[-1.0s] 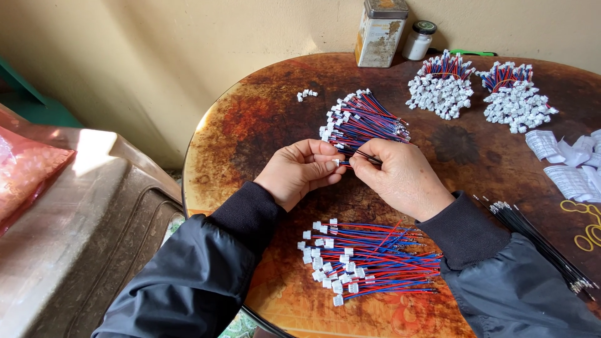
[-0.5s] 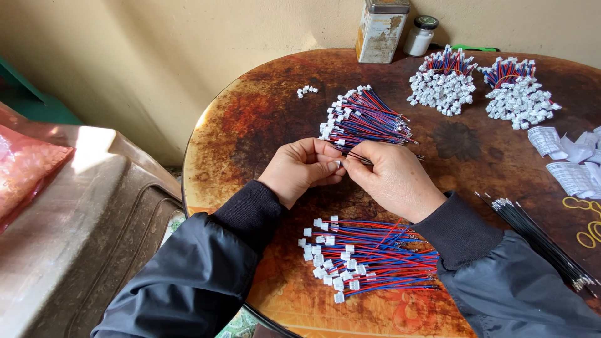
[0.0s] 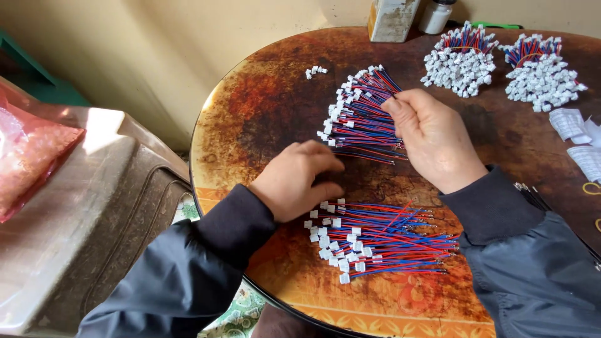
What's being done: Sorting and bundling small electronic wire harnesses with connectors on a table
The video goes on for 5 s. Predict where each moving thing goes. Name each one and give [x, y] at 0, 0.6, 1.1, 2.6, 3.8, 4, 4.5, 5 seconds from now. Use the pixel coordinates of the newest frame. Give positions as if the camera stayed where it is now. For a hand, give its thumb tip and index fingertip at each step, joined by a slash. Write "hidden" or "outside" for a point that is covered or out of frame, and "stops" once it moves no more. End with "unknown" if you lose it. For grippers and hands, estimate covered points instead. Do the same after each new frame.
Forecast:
red and blue wire harness with white connector: [364, 174] [378, 208] [364, 204] [364, 204] [364, 204] [364, 204] hidden hidden
red and blue wire harness with white connector: [362, 158] [362, 158] [355, 151] [356, 145] [351, 149] [356, 150] [367, 204] hidden
small bunch of black wires: [392, 96] [390, 139] [376, 143] [380, 138] [371, 143] [357, 135] [367, 144] [377, 153]
left hand: [343, 188]/[344, 169] [346, 201]/[349, 193] [349, 141]/[348, 140] [343, 141]/[347, 137] [346, 143]/[349, 140] [341, 141]/[345, 139] [331, 199]/[336, 190] [333, 147]/[341, 146]
right hand: [391, 100]/[388, 113] [370, 134]/[365, 137] [362, 145]/[355, 145] [363, 140]/[364, 145] [357, 142]/[357, 148] [365, 128]/[358, 135] [371, 137]/[368, 137] [360, 152]/[358, 156]

